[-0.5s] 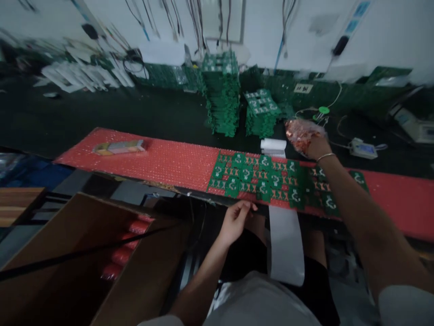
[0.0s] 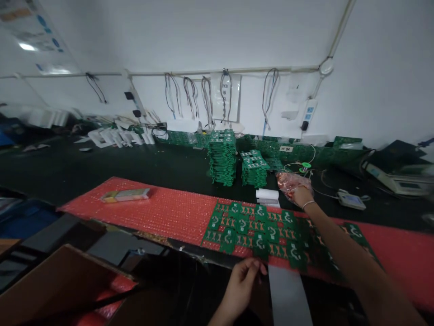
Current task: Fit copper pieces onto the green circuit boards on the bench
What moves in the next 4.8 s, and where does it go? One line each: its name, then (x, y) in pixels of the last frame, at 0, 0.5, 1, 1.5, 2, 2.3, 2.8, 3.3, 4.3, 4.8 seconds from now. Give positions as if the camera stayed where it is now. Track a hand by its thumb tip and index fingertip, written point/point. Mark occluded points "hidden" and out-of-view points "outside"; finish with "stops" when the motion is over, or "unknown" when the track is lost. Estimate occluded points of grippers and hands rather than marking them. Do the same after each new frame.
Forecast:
handful of copper pieces: hidden hidden (279, 222) (268, 243) (250, 271) (239, 271) (231, 282) (227, 281) (214, 280) (210, 279)
left hand: (259, 259)/(267, 276) (265, 261)/(272, 279) (265, 221)/(272, 219) (263, 226)/(268, 230) (254, 258)/(259, 273) (241, 263)/(246, 269) (233, 264)/(239, 271) (229, 264)/(237, 264) (214, 262)/(222, 262) (210, 262)/(219, 263)

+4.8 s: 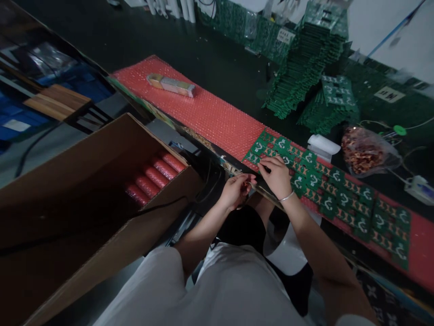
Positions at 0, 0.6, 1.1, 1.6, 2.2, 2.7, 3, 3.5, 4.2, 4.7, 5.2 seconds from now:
handful of copper pieces: (247, 186) (244, 185) (244, 182) (246, 183) (246, 186) (242, 180) (242, 180) (239, 179) (242, 173) (241, 175) (243, 178)
left hand: (251, 175)/(256, 178) (248, 173)/(253, 176) (246, 167)/(254, 169) (252, 171)/(258, 178) (258, 178)/(256, 180) (251, 170)/(252, 173) (247, 168)/(251, 171) (243, 167)/(248, 171) (241, 165)/(248, 168) (238, 163)/(245, 164) (246, 166)/(249, 173)
right hand: (261, 164)/(256, 165) (260, 165)/(255, 166) (251, 180)/(246, 177) (258, 173)/(257, 178) (256, 185)/(251, 180) (254, 176)/(248, 171) (255, 164)/(251, 162) (254, 163)/(250, 162) (254, 166)/(250, 165) (251, 167)/(246, 167) (253, 172)/(248, 171)

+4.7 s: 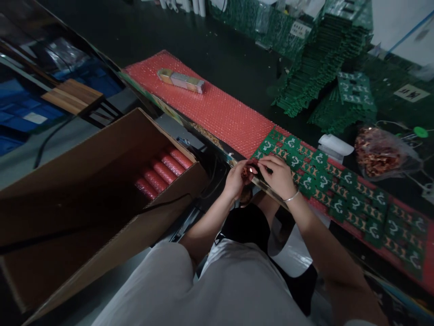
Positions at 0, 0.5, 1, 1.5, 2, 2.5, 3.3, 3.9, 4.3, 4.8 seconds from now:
handful of copper pieces: (249, 172) (251, 175) (250, 178) (247, 173) (246, 173) (245, 173) (243, 172) (244, 175) (264, 204) (281, 216)
left hand: (246, 160)/(253, 162) (255, 164)/(257, 171) (258, 168)/(256, 171) (249, 162)/(254, 166) (249, 163)/(254, 166) (247, 163)/(253, 167) (246, 163)/(251, 165) (246, 166)/(251, 168) (272, 197)/(271, 202) (291, 210)/(280, 217)
right hand: (259, 165)/(254, 165) (262, 170)/(256, 169) (258, 173)/(256, 171) (260, 157)/(256, 157) (259, 156)/(255, 157) (258, 156)/(255, 158) (256, 159)/(255, 153) (256, 167)/(254, 166) (266, 207)/(262, 204) (289, 217)/(288, 214)

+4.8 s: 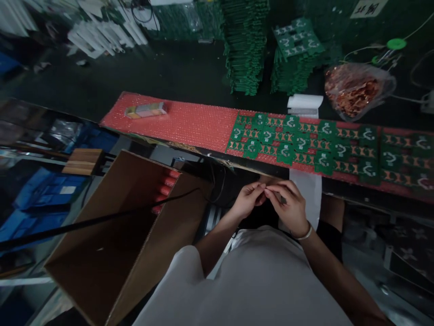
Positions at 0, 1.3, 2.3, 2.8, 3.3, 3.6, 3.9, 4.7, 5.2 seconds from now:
green circuit board with copper pieces: (407, 163) (407, 163) (380, 155) (350, 154) (343, 152) (320, 151) (315, 150) (280, 140) (244, 135)
green circuit board with copper pieces: (357, 154) (357, 154) (365, 155) (340, 153) (331, 151) hidden hidden hidden hidden
green circuit board with copper pieces: (317, 146) (317, 146) (317, 146) (317, 146) (317, 146) (317, 146) (300, 151) hidden hidden
green circuit board with copper pieces: (280, 140) (280, 140) (280, 140) (280, 140) (280, 140) (280, 140) (280, 140) (267, 143) hidden
handful of copper pieces: (262, 194) (325, 152) hidden hidden hidden hidden hidden hidden hidden
left hand: (267, 185)/(264, 194) (334, 139)/(338, 142) (371, 69)/(374, 78) unknown
right hand: (269, 191)/(267, 189) (338, 191)/(338, 188) (377, 154)/(378, 145) (346, 154)/(349, 148) (343, 148)/(346, 143) (314, 146)/(317, 141) (314, 148)/(317, 142) (276, 139)/(281, 132) (244, 137)/(246, 124)

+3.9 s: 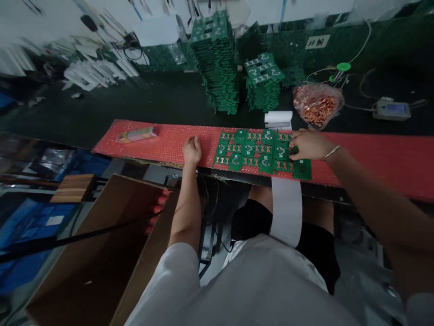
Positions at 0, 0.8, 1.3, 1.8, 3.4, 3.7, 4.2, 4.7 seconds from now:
green circuit board with copper pieces: (293, 158) (261, 152) (228, 150) (229, 150) (389, 103) (399, 101) (389, 112) hidden
green circuit board with copper pieces: (258, 152) (249, 156) hidden hidden hidden hidden hidden hidden
left hand: (197, 136)/(201, 141) (198, 139)/(201, 141) (196, 139)/(199, 140) (200, 138)/(200, 139) (280, 155)/(279, 147) stops
right hand: (291, 156)/(294, 151) (257, 151)/(261, 145) (228, 152)/(229, 140) (228, 153)/(226, 139) (391, 104)/(403, 102) (402, 104)/(399, 98) (394, 108)/(414, 105) unknown

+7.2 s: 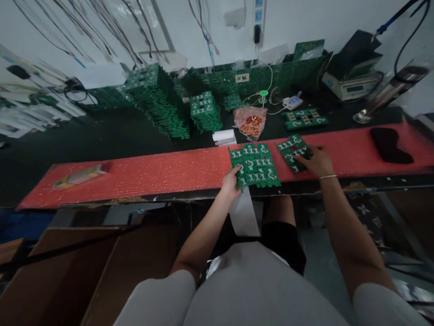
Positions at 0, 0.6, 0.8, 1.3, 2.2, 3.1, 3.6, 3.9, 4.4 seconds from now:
bare green circuit board: (296, 152) (299, 157) (299, 157) (299, 157) (299, 157) (299, 157) (295, 158) (293, 156) (289, 162)
bare green circuit board: (258, 165) (269, 162) (268, 163) (269, 165) (269, 165) (267, 164) (267, 163) (264, 163) (261, 164)
bare green circuit board: hidden (248, 164) (239, 164) (237, 169) (236, 170) (233, 164) stops
left hand: (241, 166)/(243, 165) (247, 163)/(245, 161) (234, 163)/(231, 158) (203, 163)/(203, 161) (213, 175)/(203, 162) (245, 185)/(244, 169) (270, 186)/(270, 167) (260, 180)/(266, 169) (235, 108)/(234, 111)
right hand: (295, 155)/(303, 150) (270, 162)/(273, 156) (264, 167)/(265, 160) (233, 181)/(235, 164) (225, 169)/(233, 160) (251, 164)/(257, 154) (289, 161)/(300, 151) (287, 159)/(298, 153) (310, 151)/(314, 151)

